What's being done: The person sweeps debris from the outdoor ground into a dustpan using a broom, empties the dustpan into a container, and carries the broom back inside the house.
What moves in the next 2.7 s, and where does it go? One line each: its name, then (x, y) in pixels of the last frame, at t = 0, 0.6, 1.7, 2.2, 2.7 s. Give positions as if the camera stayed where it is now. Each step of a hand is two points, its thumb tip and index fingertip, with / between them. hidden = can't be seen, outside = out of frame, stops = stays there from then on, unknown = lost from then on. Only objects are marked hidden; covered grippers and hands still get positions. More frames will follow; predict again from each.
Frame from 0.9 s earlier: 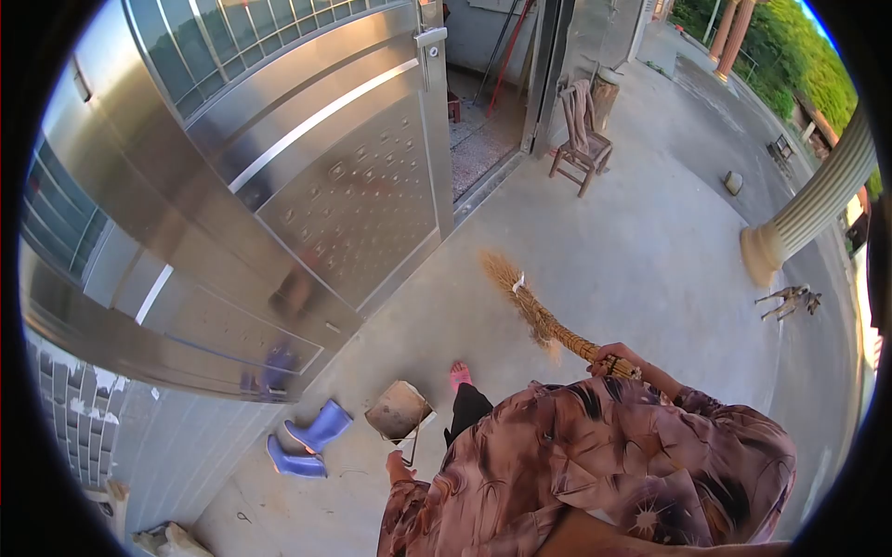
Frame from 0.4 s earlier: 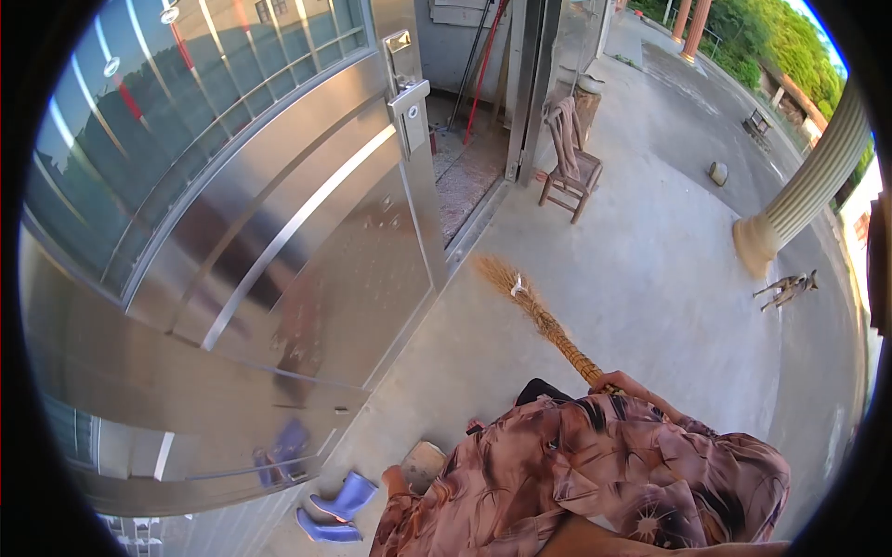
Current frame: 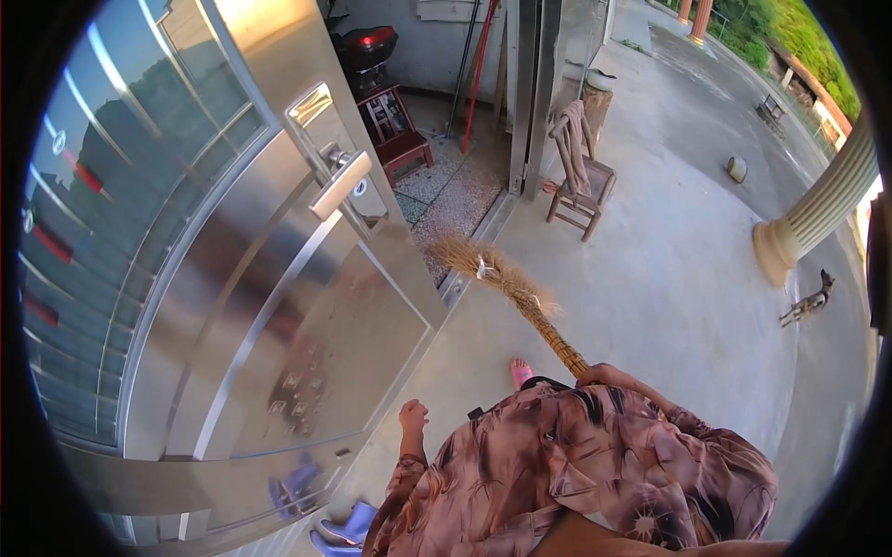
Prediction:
straw broom: (519, 295) (461, 191) (310, 214) hidden hidden
left hand: (420, 407)/(415, 401) (425, 385)/(423, 386) (452, 331)/(453, 334) (443, 269)/(442, 271) (502, 222)/(500, 223)
right hand: (589, 390)/(582, 388) (521, 231)/(527, 238) (297, 227)/(301, 247) (490, 157)/(489, 158) (644, 279)/(642, 282)

